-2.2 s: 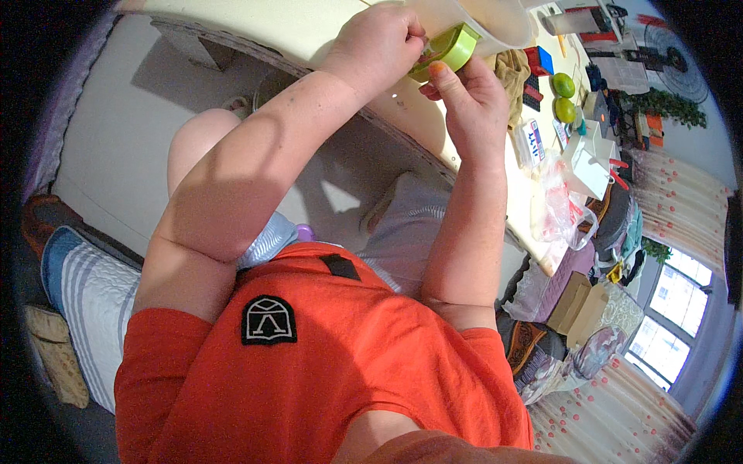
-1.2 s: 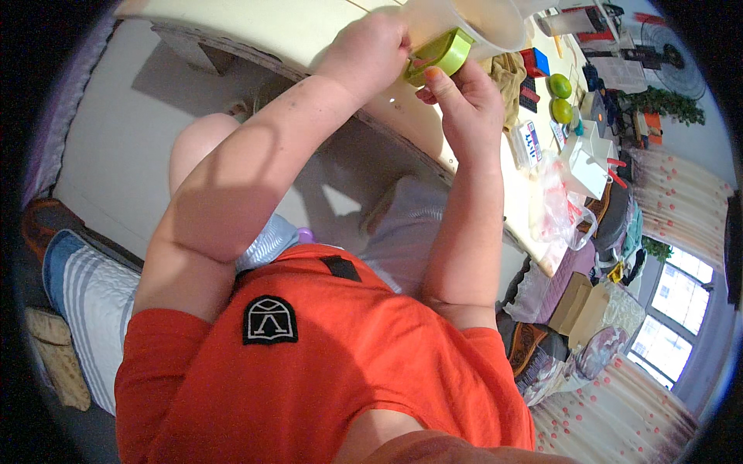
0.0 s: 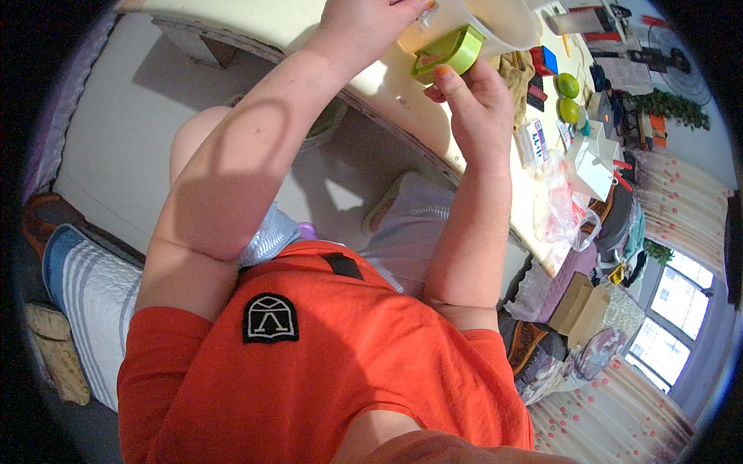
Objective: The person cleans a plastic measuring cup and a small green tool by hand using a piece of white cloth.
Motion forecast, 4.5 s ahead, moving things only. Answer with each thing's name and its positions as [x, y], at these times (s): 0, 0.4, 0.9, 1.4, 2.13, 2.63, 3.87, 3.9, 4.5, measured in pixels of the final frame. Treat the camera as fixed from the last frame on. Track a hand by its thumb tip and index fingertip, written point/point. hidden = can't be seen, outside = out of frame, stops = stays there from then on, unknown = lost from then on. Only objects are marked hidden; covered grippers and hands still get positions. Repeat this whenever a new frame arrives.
small piece of white cloth: [427, 15] [443, 17] [443, 16] [444, 16] [444, 17] [486, 61] [477, 55] [477, 58] [497, 67]
left hand: outside [429, 5]/[424, 6] [432, 1]/outside [426, 10]/[417, 9] outside/[433, 1] [467, 53]/[480, 53] [461, 49]/[472, 45] [461, 51]/[473, 47] [458, 52]/[454, 35]
right hand: [437, 66]/[436, 56] [438, 69]/[436, 57] [435, 66]/[433, 56] [438, 64]/[436, 52] [465, 70]/[463, 71] [482, 70]/[494, 55] [480, 72]/[494, 55] [480, 72]/[495, 55] [498, 78]/[505, 60]

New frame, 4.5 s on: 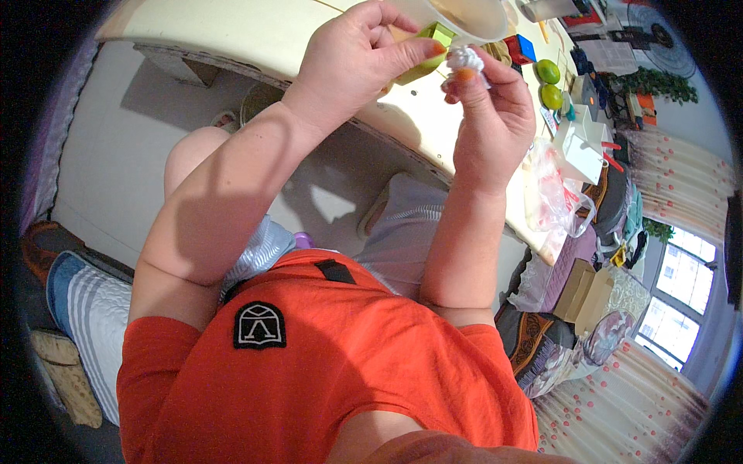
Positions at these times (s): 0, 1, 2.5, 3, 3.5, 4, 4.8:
translucent plastic measuring cup with green handle: [446, 20] [418, 18] [415, 12] [426, 9] [442, 21] [431, 32] [436, 22]
small piece of white cloth: [464, 60] [443, 12] [435, 4] [452, 20] [500, 69] [444, 43] [453, 38]
left hand: [425, 50]/[420, 34] [439, 66]/[431, 55] [444, 70]/[433, 58] [438, 68]/[424, 61] [439, 65]/[425, 63] [428, 63]/[414, 59] [423, 58]/[411, 56]
right hand: [465, 72]/[472, 52] [444, 17]/[451, 12] [433, 10]/[433, 5] [444, 21]/[453, 16] [492, 76]/[499, 74] [447, 51]/[453, 50] [453, 41]/[456, 40]

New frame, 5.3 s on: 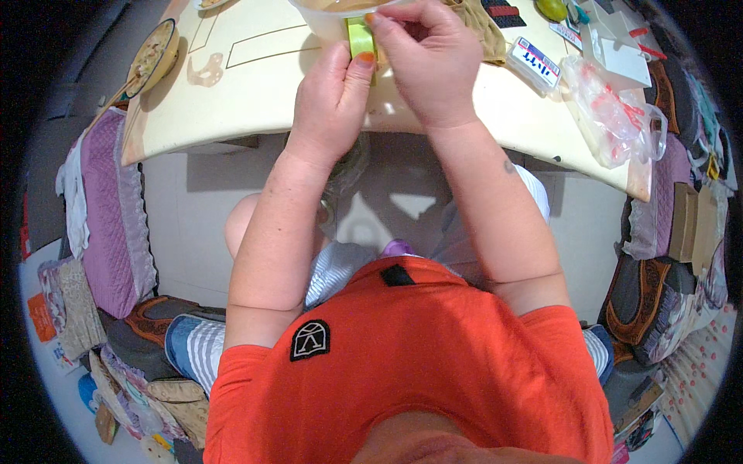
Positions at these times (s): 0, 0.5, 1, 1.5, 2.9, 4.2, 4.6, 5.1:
translucent plastic measuring cup with green handle: [346, 13] [353, 13] [347, 14] [346, 13] [335, 22] [327, 22] [342, 18] [342, 30]
small piece of white cloth: [374, 12] [390, 27] [401, 37] [385, 32] [402, 19] [367, 55] [418, 20] [413, 26]
left hand: [367, 54]/[367, 54] [363, 57]/[366, 59] [372, 54]/[364, 57] [368, 54]/[361, 56] [288, 71]/[282, 35] [278, 68]/[277, 28] [290, 64]/[289, 25] [286, 66]/[290, 26]
right hand: [385, 16]/[391, 16] outside [400, 44]/[408, 40] [387, 36]/[393, 31] [396, 26]/[396, 15] [363, 62]/[372, 54] [410, 26]/[410, 20] [409, 32]/[409, 27]

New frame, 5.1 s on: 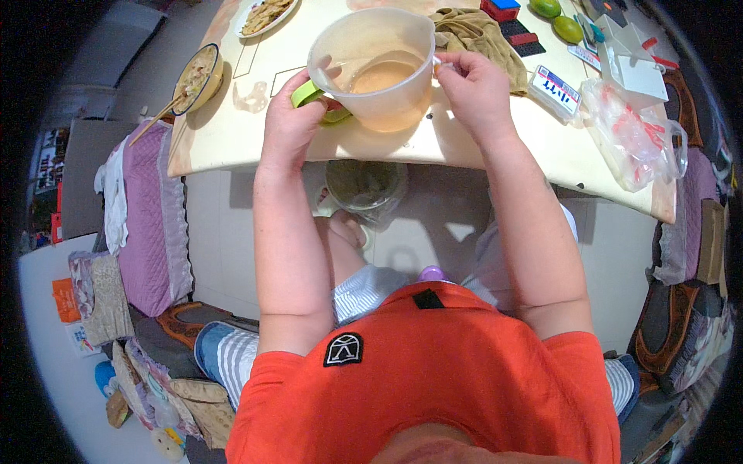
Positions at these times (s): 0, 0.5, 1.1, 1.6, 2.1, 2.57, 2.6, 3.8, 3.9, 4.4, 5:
translucent plastic measuring cup with green handle: [376, 67] [373, 67] [371, 67] [375, 67] [375, 67] [372, 67] [373, 68] [368, 73] [363, 80] stops
small piece of white cloth: [441, 61] [436, 77] [442, 50] [447, 52] [443, 69] [445, 49] [445, 50] [437, 65] [432, 78] [430, 65] [431, 67]
left hand: [327, 101]/[329, 62] [326, 95]/[324, 69] [318, 94]/[320, 67] [324, 96]/[326, 66] [328, 89]/[326, 65] [320, 89]/[312, 72] [320, 88]/[312, 72] [303, 74]/[302, 47] [297, 75]/[299, 49] [296, 73]/[302, 48] [296, 72]/[307, 43]
right hand: [437, 68]/[437, 62] [434, 76]/[434, 72] [438, 57]/[433, 49] [441, 56]/[436, 48] [438, 75]/[436, 67] [439, 55]/[435, 46] [438, 55]/[434, 46] [430, 69]/[427, 62] [427, 81]/[427, 74] [424, 75]/[421, 65] [424, 70]/[418, 65]

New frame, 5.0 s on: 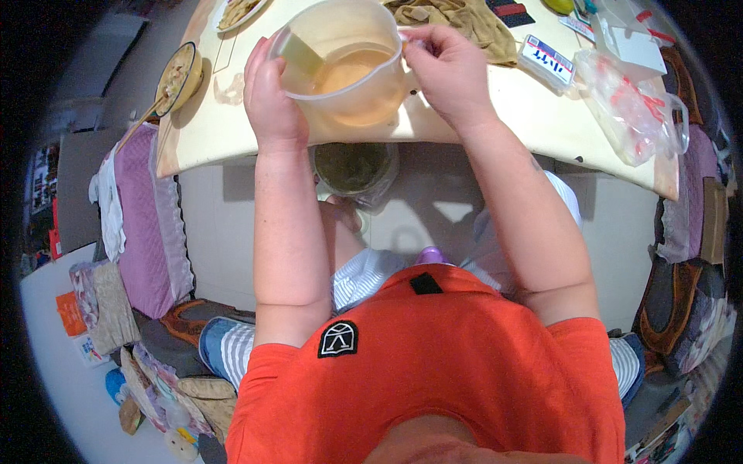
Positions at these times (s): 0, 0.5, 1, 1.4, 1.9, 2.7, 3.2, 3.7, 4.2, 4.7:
translucent plastic measuring cup with green handle: [342, 63] [342, 62] [338, 60] [330, 61] [326, 59] [324, 58] [324, 61] [335, 60] [325, 59] [329, 60]
small piece of white cloth: [412, 42] [412, 50] [407, 62] [403, 60] [401, 60] [398, 55] [397, 40] [412, 32] [395, 50] [396, 38]
left hand: [270, 59]/[281, 29] [268, 58]/[280, 31] [271, 55]/[272, 34] [284, 72]/[271, 38] [276, 67]/[271, 34] [276, 62]/[275, 27] [277, 59]/[283, 25] [275, 72]/[272, 50] [280, 74]/[271, 41] [283, 70]/[280, 35]
right hand: [404, 45]/[398, 40] [405, 54]/[404, 47] [401, 67]/[403, 60] [396, 62]/[393, 56] [390, 60]/[391, 52] [392, 57]/[389, 53] [389, 45]/[384, 34] [396, 39]/[398, 30] [387, 55]/[385, 48] [398, 49]/[392, 38]

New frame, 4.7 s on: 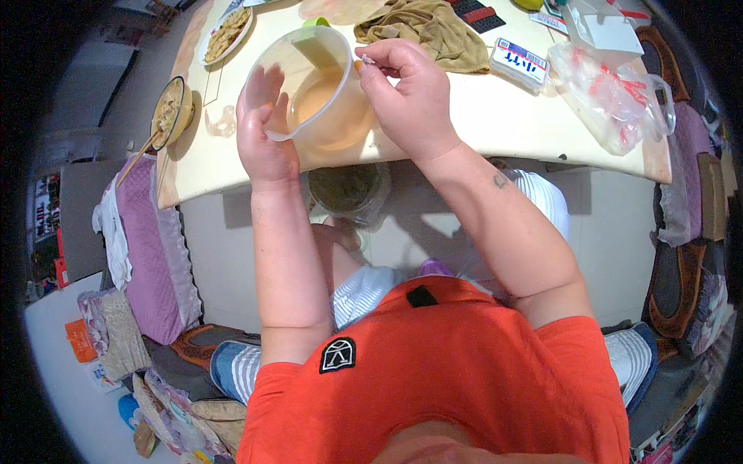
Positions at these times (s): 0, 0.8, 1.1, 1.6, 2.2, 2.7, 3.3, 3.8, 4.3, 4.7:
small piece of white cloth: [368, 60] [360, 63] [363, 67] [357, 67] [370, 75] [372, 72] [355, 67] [360, 81] [367, 77] [332, 80]
left hand: [265, 103]/[261, 67] [263, 101]/[259, 66] [262, 102]/[258, 67] [262, 101]/[260, 68] [263, 101]/[260, 66] [264, 100]/[262, 66] [259, 99]/[255, 66] [259, 98]/[255, 65] [247, 87]/[249, 68] [272, 107]/[256, 77]
right hand: [370, 71]/[364, 60] [372, 66]/[361, 55] [374, 69]/[364, 64] [373, 71]/[364, 64] [378, 74]/[371, 70] [378, 77]/[374, 72] [365, 73]/[361, 67] [372, 84]/[363, 78] [373, 77]/[368, 69] [346, 84]/[338, 68]

